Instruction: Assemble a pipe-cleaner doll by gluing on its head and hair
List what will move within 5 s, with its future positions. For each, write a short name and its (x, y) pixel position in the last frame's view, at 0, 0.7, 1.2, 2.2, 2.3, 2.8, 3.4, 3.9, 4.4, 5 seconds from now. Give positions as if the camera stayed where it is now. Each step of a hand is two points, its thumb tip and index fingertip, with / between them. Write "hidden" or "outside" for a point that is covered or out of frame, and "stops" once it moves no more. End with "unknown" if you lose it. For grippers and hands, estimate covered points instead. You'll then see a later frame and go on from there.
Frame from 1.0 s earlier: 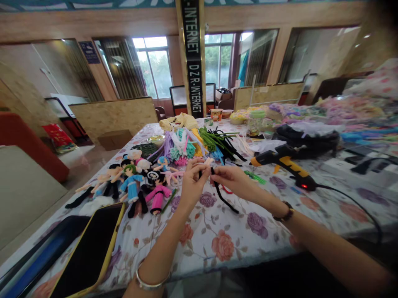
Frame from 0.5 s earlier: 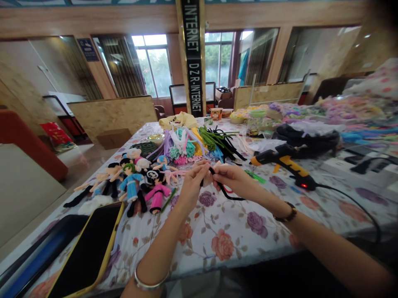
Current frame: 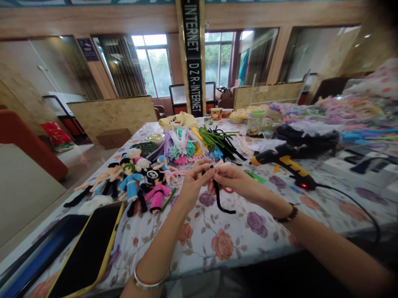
peach pipe-cleaner doll: (206, 166) (206, 167) (199, 167) (194, 169) (194, 169) (193, 168) (194, 169) (193, 169) (188, 165) (188, 167)
black pipe cleaner: (218, 195) (220, 165) (211, 160) (205, 163) (204, 162) (205, 163) (205, 165) (204, 166) (200, 166) (198, 170)
red-handled scissors: (228, 189) (228, 189) (228, 189) (232, 173) (233, 170) (232, 169) (232, 170) (232, 171) (226, 176) (221, 182)
left hand: (214, 170)/(213, 171) (215, 170)/(213, 170) (210, 169)/(209, 171) (203, 169)/(201, 171) (200, 169)/(200, 172) (199, 170)/(200, 173) (198, 170)/(199, 173) (197, 171)/(199, 174) (193, 170)/(194, 173) (190, 173)/(194, 177)
right hand: (211, 175)/(213, 185) (216, 172)/(216, 171) (223, 174)/(228, 180) (226, 171)/(230, 172) (226, 171)/(232, 170) (226, 171)/(233, 168) (227, 172)/(234, 169) (225, 175)/(234, 172) (220, 181)/(229, 186) (215, 186)/(227, 192)

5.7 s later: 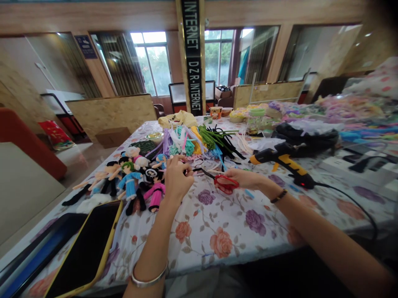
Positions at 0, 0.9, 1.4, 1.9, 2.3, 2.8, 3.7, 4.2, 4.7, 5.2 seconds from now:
peach pipe-cleaner doll: (187, 166) (187, 165) (187, 165) (187, 166) (189, 165) (196, 164) (204, 165) (205, 163) stops
black pipe cleaner: (197, 169) (197, 171) (195, 171) (196, 169) (200, 165) (206, 164) (214, 161) (242, 157) (243, 154) (222, 165)
red-handled scissors: (220, 180) (219, 180) (218, 180) (225, 180) (230, 180) (231, 187) stops
left hand: (189, 172)/(192, 175) (189, 173)/(192, 177) (188, 174)/(191, 177) (189, 173)/(191, 178) (193, 171)/(195, 175) (201, 170)/(203, 172) (212, 171)/(211, 171) (208, 166)/(209, 169) (209, 167)/(210, 173) (210, 168)/(211, 175)
right hand: (217, 182)/(222, 192) (230, 184)/(232, 184) (226, 182)/(227, 181) unknown

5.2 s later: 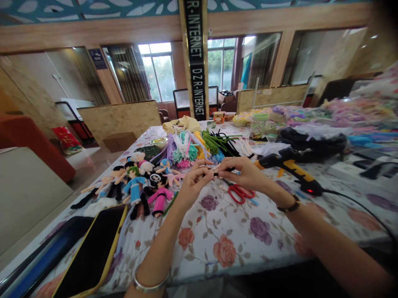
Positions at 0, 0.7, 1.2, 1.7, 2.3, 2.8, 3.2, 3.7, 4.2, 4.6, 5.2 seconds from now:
peach pipe-cleaner doll: (211, 169) (213, 169) (211, 170) (206, 172) (210, 173) (210, 171) (208, 171) (210, 175) (207, 177) (209, 177) (207, 173)
black pipe cleaner: (225, 171) (221, 172) (221, 169) (216, 169) (222, 173) (223, 174) (220, 175) (224, 175) (219, 177) (220, 176) (210, 165)
left hand: (213, 174)/(214, 181) (213, 174)/(214, 181) (210, 172)/(211, 180) (207, 170)/(209, 173) (216, 180)/(215, 185) (211, 177)/(208, 182) (214, 177)/(211, 181) (214, 178)/(214, 180) (212, 180)/(212, 182) (211, 180)/(211, 178) (210, 179)/(208, 160)
right hand: (218, 174)/(217, 178) (225, 171)/(224, 176) (227, 168)/(228, 173) (221, 170)/(221, 175) (216, 179)/(221, 187) (235, 170)/(239, 178) (225, 173)/(224, 176) (214, 179)/(216, 180) (214, 182)/(216, 181) (214, 180)/(216, 179) (215, 173)/(212, 172)

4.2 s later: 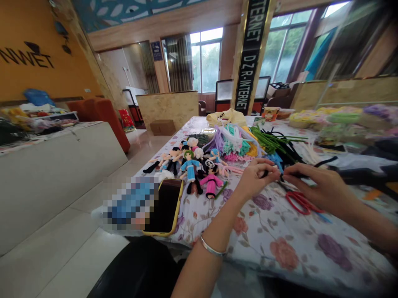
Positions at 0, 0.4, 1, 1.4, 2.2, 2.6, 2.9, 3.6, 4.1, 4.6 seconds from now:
peach pipe-cleaner doll: (274, 171) (279, 171) (277, 166) (275, 167) (277, 172) (278, 171) (280, 173) (285, 168) (288, 170) (289, 171)
black pipe cleaner: (292, 174) (295, 173) (284, 158) (285, 160) (287, 162) (286, 162) (289, 163) (292, 158) (294, 159) (295, 160)
left hand: (284, 174)/(279, 176) (285, 174)/(280, 172) (284, 172)/(279, 153) (287, 172)/(276, 154) (290, 176)/(281, 155) (292, 176)/(282, 155) (293, 171)/(288, 155) (281, 161)/(280, 151) (289, 166)/(287, 154) (292, 169)/(286, 155)
right hand: (284, 177)/(284, 177) (287, 175)/(286, 175) (291, 168)/(287, 166) (294, 166)/(290, 166) (294, 164)/(292, 166) (294, 165)/(291, 167) (293, 166)/(293, 166) (306, 161)/(300, 160) (306, 166)/(303, 163) (306, 162)/(303, 163)

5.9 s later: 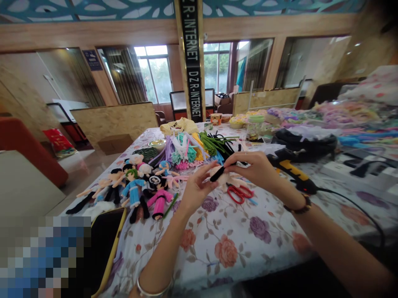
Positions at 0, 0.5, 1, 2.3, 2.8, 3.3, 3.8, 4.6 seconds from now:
peach pipe-cleaner doll: (221, 175) (219, 175) (219, 176) (217, 177) (214, 173) (213, 173) stops
left hand: (221, 184)/(218, 163) (224, 184)/(222, 169) (222, 183)/(223, 170) (218, 179)/(217, 172) (215, 176)/(211, 168) (215, 176)/(211, 168) (215, 176)/(211, 166) (212, 174)/(207, 166)
right hand: (225, 168)/(225, 170) (228, 176)/(229, 179) (231, 170)/(229, 173) (223, 170)/(222, 175) (222, 170)/(220, 174) (222, 171)/(219, 174) (223, 169)/(217, 173) (224, 168)/(217, 172)

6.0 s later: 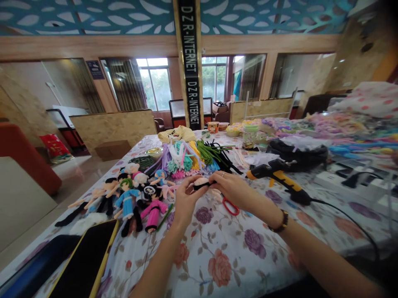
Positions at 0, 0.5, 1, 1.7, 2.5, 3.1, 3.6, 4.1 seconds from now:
peach pipe-cleaner doll: (203, 183) (204, 183) (205, 183) (199, 181) (192, 181) (188, 180) stops
black pipe cleaner: (205, 185) (206, 184) (206, 184) (207, 172) (199, 164) (195, 162) (201, 164) (204, 165)
red-handled scissors: (229, 204) (229, 204) (229, 204) (229, 204) (227, 202) (226, 191) (217, 194) (217, 193)
left hand: (208, 186)/(201, 178) (208, 186)/(203, 176) (208, 186)/(204, 177) (199, 182)/(195, 173) (191, 178)/(187, 173) (187, 177)/(183, 171) (193, 178)/(186, 171) (194, 178)/(188, 170)
right hand: (211, 185)/(209, 185) (212, 184)/(210, 185) (212, 183)/(211, 185) (215, 176)/(212, 176) (232, 205)/(239, 206) (227, 196)/(222, 191) (208, 202)/(220, 202) (207, 199)/(221, 203)

